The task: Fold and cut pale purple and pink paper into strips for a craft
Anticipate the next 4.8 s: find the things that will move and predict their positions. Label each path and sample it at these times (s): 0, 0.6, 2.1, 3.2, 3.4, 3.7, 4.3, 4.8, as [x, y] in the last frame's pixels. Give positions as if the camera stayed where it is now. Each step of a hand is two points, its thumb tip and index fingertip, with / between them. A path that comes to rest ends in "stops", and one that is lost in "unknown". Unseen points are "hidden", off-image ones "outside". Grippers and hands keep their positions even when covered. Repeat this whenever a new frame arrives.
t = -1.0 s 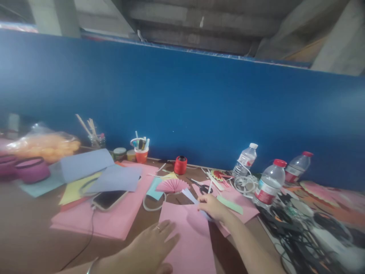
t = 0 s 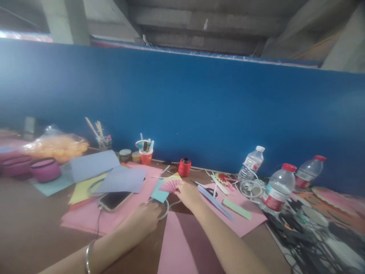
pink paper sheet: [187, 245] [187, 245] [189, 242] [170, 204] [174, 209] [172, 215] stops
thin roll of double-sided tape: [160, 209] [164, 202] [198, 201] [204, 220] [203, 225] [197, 226] [204, 223] [203, 227]
left hand: [163, 216]/[164, 208] [161, 212]/[162, 217] [164, 219]/[168, 215] [179, 175]/[182, 169] [186, 181]/[187, 174] [186, 178]/[186, 176] [184, 179]/[186, 178] [190, 182]/[190, 178]
right hand: [174, 191]/[175, 186] [191, 184]/[188, 189] [196, 175]/[197, 177] [192, 182]/[192, 187] [190, 182]/[191, 190] [189, 182]/[190, 191] [192, 183]/[192, 190] [192, 184]/[195, 193]

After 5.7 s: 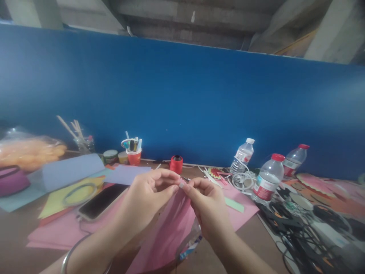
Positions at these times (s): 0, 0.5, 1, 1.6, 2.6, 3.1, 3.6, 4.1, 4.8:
pink paper sheet: [165, 232] [164, 231] [164, 232] [164, 229] [162, 215] [161, 209] [162, 213] [162, 212] [164, 229]
left hand: [181, 184]/[180, 181] [179, 183]/[180, 180] [180, 185]/[181, 182] [176, 184]/[176, 183] [167, 180]/[156, 182] [167, 181]/[152, 184] [166, 183]/[144, 186] [167, 182]/[146, 186] [175, 189]/[166, 181]
right hand: [182, 181]/[186, 194] [182, 181]/[187, 193] [182, 182]/[186, 194] [180, 185]/[184, 197] [182, 190]/[190, 194] [183, 193]/[191, 197] stops

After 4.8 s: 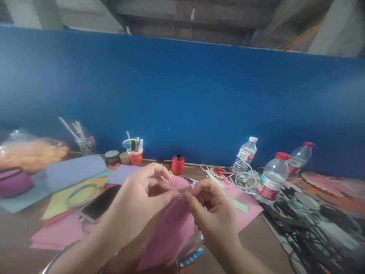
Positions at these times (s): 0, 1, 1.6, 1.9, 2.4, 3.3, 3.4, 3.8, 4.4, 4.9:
pink paper sheet: [167, 232] [160, 235] [162, 237] [160, 238] [163, 241] [160, 238] [158, 238] [158, 238] [153, 238] [153, 238]
thin roll of double-sided tape: [192, 255] [194, 250] [196, 251] [199, 249] [197, 247] [199, 248] [198, 248] [199, 250] [196, 246] [197, 242]
left hand: [177, 190]/[168, 181] [169, 189]/[155, 188] [181, 200]/[180, 189] [185, 197]/[184, 185] [182, 191]/[181, 176] [178, 186]/[180, 174] [177, 186]/[180, 174] [178, 187]/[179, 175] [177, 196]/[163, 211] [177, 199]/[157, 208]
right hand: [187, 193]/[194, 199] [187, 201]/[192, 195] [187, 199]/[192, 195] [186, 201]/[190, 196] [189, 200]/[192, 198] [189, 200]/[192, 195] [189, 201]/[192, 195] [189, 200]/[194, 196] [187, 203]/[189, 194] [184, 201]/[190, 206]

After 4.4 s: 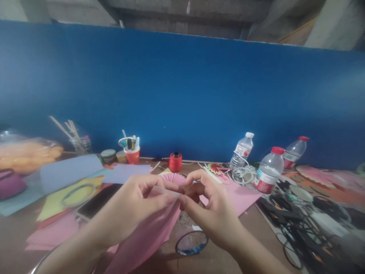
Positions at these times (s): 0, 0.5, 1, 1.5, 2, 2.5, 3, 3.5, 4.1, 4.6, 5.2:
pink paper sheet: [148, 236] [148, 236] [150, 225] [148, 230] [150, 229] [166, 218] [159, 219] [163, 217] [159, 211] [137, 217] [134, 218]
thin roll of double-sided tape: [192, 242] [193, 238] [193, 230] [199, 230] [196, 235] [185, 231] [187, 238] [184, 227] [182, 239] [157, 236] [156, 243]
left hand: [173, 193]/[158, 209] [173, 197]/[152, 206] [167, 185]/[145, 200] [167, 190]/[144, 199] [157, 169]/[148, 188] [166, 207]/[170, 219] [156, 206]/[165, 208] [150, 210]/[158, 216] [147, 200]/[158, 204] [137, 186]/[141, 194] [138, 187]/[140, 191]
right hand: [182, 200]/[184, 191] [180, 198]/[187, 203] [184, 194]/[190, 202] [186, 193]/[192, 202] [187, 194]/[195, 205] [179, 205]/[180, 217] [179, 206]/[176, 206] [180, 205]/[176, 209] [179, 199]/[184, 208] [160, 215]/[163, 211] [148, 218]/[145, 221]

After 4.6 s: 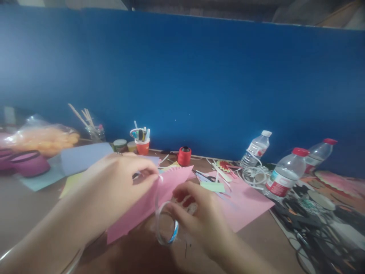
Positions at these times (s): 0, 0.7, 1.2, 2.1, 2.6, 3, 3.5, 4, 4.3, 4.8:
pink paper sheet: [148, 204] [146, 204] [140, 222] [145, 219] [146, 226] [155, 222] [164, 216] [168, 214] [166, 225] [165, 225]
thin roll of double-sided tape: [167, 224] [165, 230] [195, 220] [202, 224] [206, 225] [199, 224] [203, 223] [203, 224] [197, 223] [193, 226]
right hand: [170, 204]/[172, 201] [157, 206]/[154, 208] [184, 190]/[192, 198] [194, 187]/[202, 199] [195, 188]/[202, 199] [193, 192]/[199, 205] [191, 191]/[197, 203] [194, 195]/[193, 205] [192, 198]/[190, 208] [193, 200]/[189, 209]

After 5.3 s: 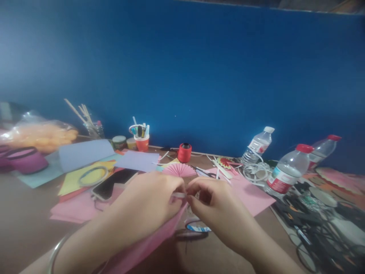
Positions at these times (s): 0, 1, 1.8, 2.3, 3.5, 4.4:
pink paper sheet: [151, 240] [119, 196] [120, 195] [120, 195] [147, 232] [150, 241]
left hand: [175, 196]/[176, 205] [175, 198]/[171, 206] [172, 197]/[172, 203] [171, 199]/[173, 203] [177, 196]/[172, 205] [178, 208]/[181, 212]
right hand: [198, 200]/[187, 205] [191, 197]/[183, 205] [190, 202]/[184, 211] [192, 207]/[183, 214] [196, 195]/[189, 202] [197, 201]/[205, 212]

